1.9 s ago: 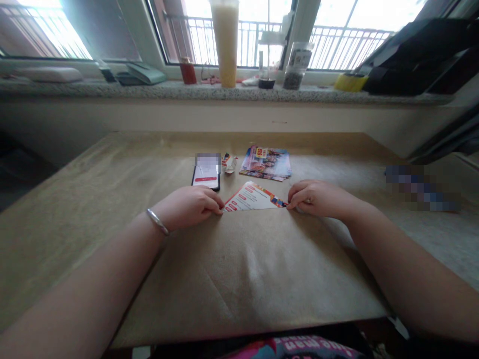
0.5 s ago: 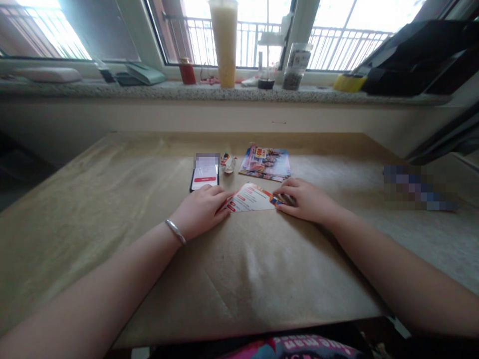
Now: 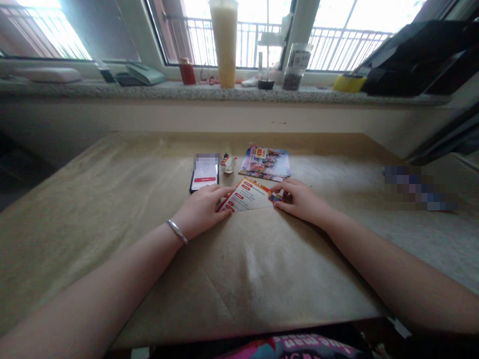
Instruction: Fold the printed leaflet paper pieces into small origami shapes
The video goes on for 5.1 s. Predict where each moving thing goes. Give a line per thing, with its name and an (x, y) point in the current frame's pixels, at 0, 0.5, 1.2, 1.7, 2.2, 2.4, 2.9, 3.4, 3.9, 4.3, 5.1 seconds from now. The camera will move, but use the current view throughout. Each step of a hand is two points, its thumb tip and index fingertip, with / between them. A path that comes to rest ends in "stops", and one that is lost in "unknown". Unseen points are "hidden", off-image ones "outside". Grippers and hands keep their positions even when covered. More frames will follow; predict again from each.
square printed leaflet sheet: (250, 196) (249, 194) (251, 197) (252, 209) (254, 208) (254, 209) (255, 215) (251, 216) (251, 215) (251, 214) (254, 223)
left hand: (231, 209)/(237, 192) (229, 207)/(236, 187) (237, 205)/(243, 208) (237, 216)/(249, 212) (238, 226)/(257, 218) (237, 220)/(255, 213) (240, 231)/(254, 217) (234, 237)/(253, 216) (238, 236)/(249, 208) (239, 233)/(250, 211) (236, 231)/(251, 210)
right hand: (275, 202)/(272, 196) (278, 196)/(272, 197) (275, 200)/(269, 205) (277, 203)/(270, 208) (276, 202)/(271, 205) (278, 200)/(269, 202) (269, 212)/(260, 195) (267, 224)/(252, 213) (271, 235)/(254, 217) (274, 227)/(261, 227) (283, 226)/(282, 232)

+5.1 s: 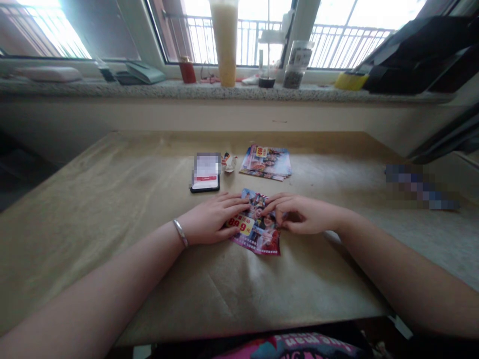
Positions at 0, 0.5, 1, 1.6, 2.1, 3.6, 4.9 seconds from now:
square printed leaflet sheet: (256, 222) (256, 218) (256, 218) (256, 213) (255, 213) (254, 218) (256, 218)
left hand: (238, 230)/(253, 209) (233, 224)/(248, 210) (237, 217)/(248, 198) (241, 219)/(253, 212) (242, 219)/(254, 211) (235, 218)/(249, 214) (238, 213)/(250, 206)
right hand: (286, 225)/(284, 232) (275, 213)/(278, 215) (275, 210)/(281, 214) (272, 204)/(273, 207) (265, 204)/(259, 203) (267, 217)/(250, 209) (265, 224)/(250, 207)

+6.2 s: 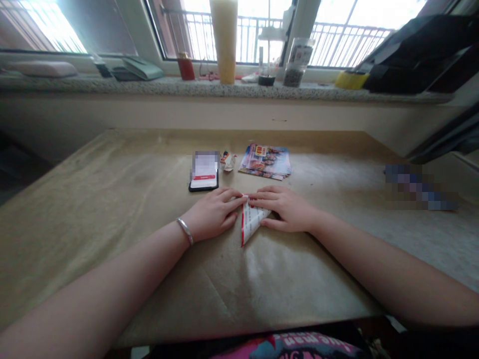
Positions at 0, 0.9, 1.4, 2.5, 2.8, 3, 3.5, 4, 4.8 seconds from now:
left hand: (239, 212)/(251, 200) (239, 212)/(249, 200) (242, 213)/(250, 201) (251, 223)/(254, 204) (251, 225)/(253, 203) (252, 225)/(255, 204) (252, 229)/(260, 209) (254, 229)/(261, 210) (252, 231)/(265, 223)
right hand: (261, 224)/(247, 204) (261, 218)/(251, 209) (260, 217)/(251, 209) (266, 216)/(266, 217) (267, 217)/(267, 218) (267, 217)/(268, 217) (267, 218)/(269, 218) (272, 217)/(270, 222) (276, 220)/(271, 225)

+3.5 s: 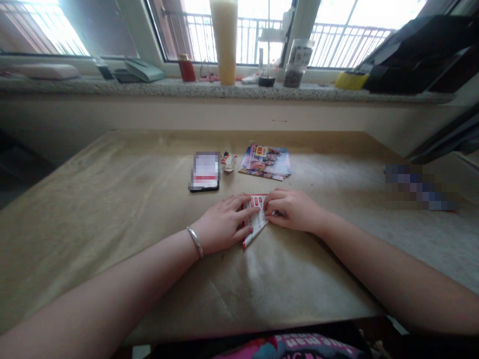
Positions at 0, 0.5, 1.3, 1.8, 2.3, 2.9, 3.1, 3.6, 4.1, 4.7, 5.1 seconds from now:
left hand: (252, 229)/(260, 209) (254, 229)/(261, 210) (252, 231)/(265, 223) (252, 232)/(266, 223) (251, 231)/(266, 224) (251, 231)/(266, 224) (252, 231)/(266, 224) (253, 232)/(266, 225) (252, 232)/(266, 225) (253, 231)/(266, 224) (254, 231)/(263, 219)
right hand: (267, 218)/(269, 218) (272, 217)/(271, 222) (276, 220)/(271, 225) (279, 220)/(275, 223) (282, 215)/(280, 218) (288, 206)/(284, 208) (288, 205)/(285, 207) (291, 201)/(288, 203) (294, 198)/(292, 201) (286, 202)/(281, 201) (279, 211)/(272, 209)

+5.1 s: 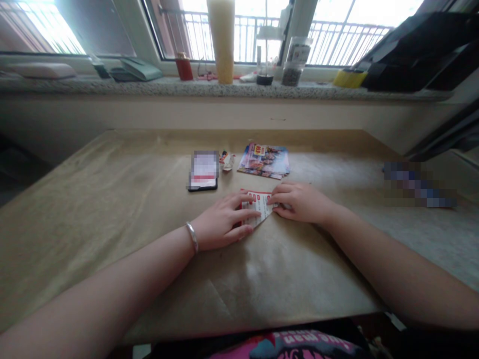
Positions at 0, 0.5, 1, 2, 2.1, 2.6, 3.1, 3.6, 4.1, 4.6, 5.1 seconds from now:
square printed leaflet sheet: (259, 207) (254, 196) (254, 195) (253, 194) (253, 194) (252, 195) stops
left hand: (252, 229)/(260, 217) (248, 216)/(258, 212) (247, 216)/(256, 211) (243, 213)/(255, 209) (243, 214)/(254, 209) (235, 212)/(249, 210) (227, 212)/(241, 210) (225, 212)/(237, 212) (223, 212)/(233, 212) (218, 207)/(226, 213) (212, 207)/(220, 214)
right hand: (277, 209)/(269, 207) (266, 208)/(262, 209) (266, 207)/(263, 211) (264, 206)/(257, 208) stops

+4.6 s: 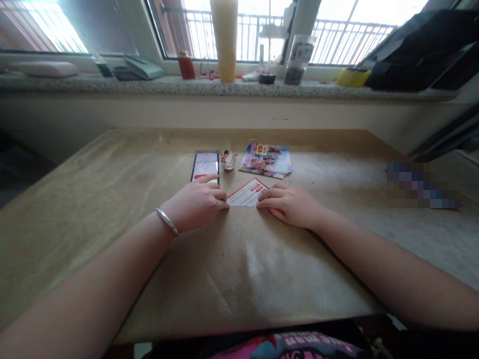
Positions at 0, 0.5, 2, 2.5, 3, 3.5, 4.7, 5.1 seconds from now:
left hand: (221, 206)/(229, 212) (215, 205)/(222, 212) (233, 211)/(246, 208) (226, 207)/(235, 211) (218, 205)/(226, 211) (213, 205)/(222, 213) (231, 205)/(234, 197) (230, 205)/(237, 185)
right hand: (268, 207)/(258, 209) (268, 207)/(258, 209) (265, 209)/(254, 208) (281, 209)/(272, 213) (298, 205)/(285, 212) (312, 201)/(294, 212) (278, 205)/(272, 192) (279, 199)/(274, 191)

